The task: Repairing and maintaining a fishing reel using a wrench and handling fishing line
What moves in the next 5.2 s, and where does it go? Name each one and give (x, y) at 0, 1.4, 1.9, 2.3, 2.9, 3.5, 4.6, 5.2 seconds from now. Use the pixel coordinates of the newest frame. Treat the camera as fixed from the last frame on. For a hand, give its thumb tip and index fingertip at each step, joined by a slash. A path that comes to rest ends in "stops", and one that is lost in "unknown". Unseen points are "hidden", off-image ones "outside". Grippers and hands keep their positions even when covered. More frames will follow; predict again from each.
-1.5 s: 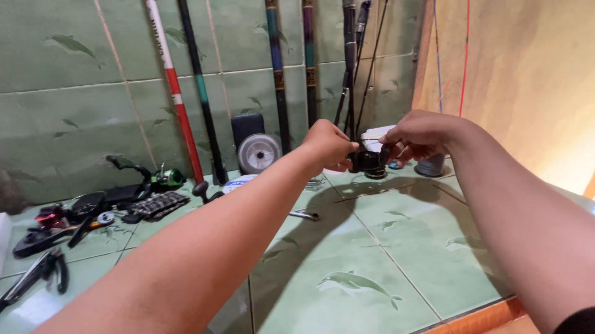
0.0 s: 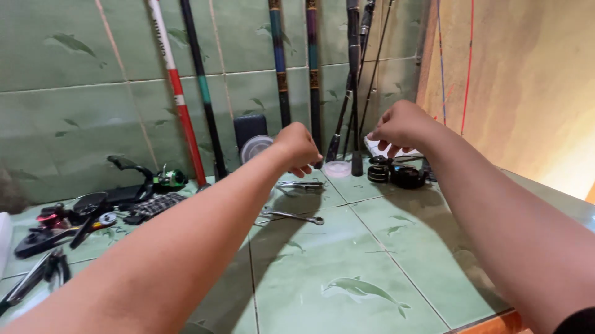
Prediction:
dark gray screwdriver case sleeve: (123, 195) (123, 195) (104, 179) (86, 172) (144, 152) (265, 165) (334, 157) (371, 207)
left hand: (318, 159)/(316, 160) (57, 170)/(55, 175) (67, 167)/(59, 173) (36, 158)/(51, 163) (92, 140)/(103, 140) (242, 172)/(231, 157) (231, 162)/(228, 167) (230, 164)/(225, 169)
right hand: (377, 139)/(378, 140) (119, 172)/(112, 173) (112, 173)/(101, 172) (109, 166)/(94, 158) (174, 139)/(174, 135) (278, 168)/(288, 169) (342, 150)/(347, 153) (356, 183)/(356, 176)

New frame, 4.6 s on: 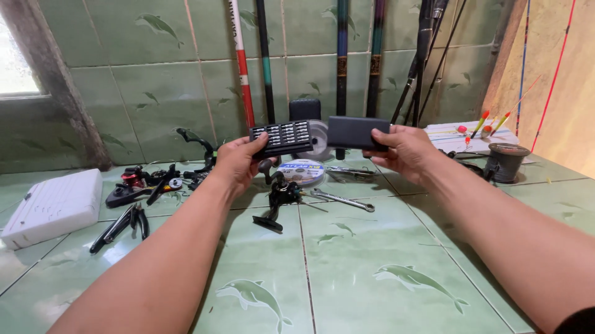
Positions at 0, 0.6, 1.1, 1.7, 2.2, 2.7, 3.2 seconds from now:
dark gray screwdriver case sleeve: (359, 133) (391, 184) (378, 194) stops
black screwdriver bit tray: (282, 138) (281, 142) (283, 144) (279, 132) (268, 137) (267, 141) (267, 142)
silver combination wrench: (342, 200) (342, 200) (342, 200) (328, 189) (327, 162) (309, 159) (303, 154)
left hand: (266, 135)/(263, 140) (265, 137)/(260, 142) (266, 137)/(261, 142) (263, 135)/(258, 143) (277, 146)/(268, 139) (293, 150)/(273, 146) (281, 147)/(280, 149)
right hand: (372, 130)/(378, 135) (385, 166)/(387, 160) (335, 193)/(337, 190) (333, 193)/(340, 194) (332, 166)/(324, 160) (315, 165)/(309, 161) (310, 160)/(303, 155)

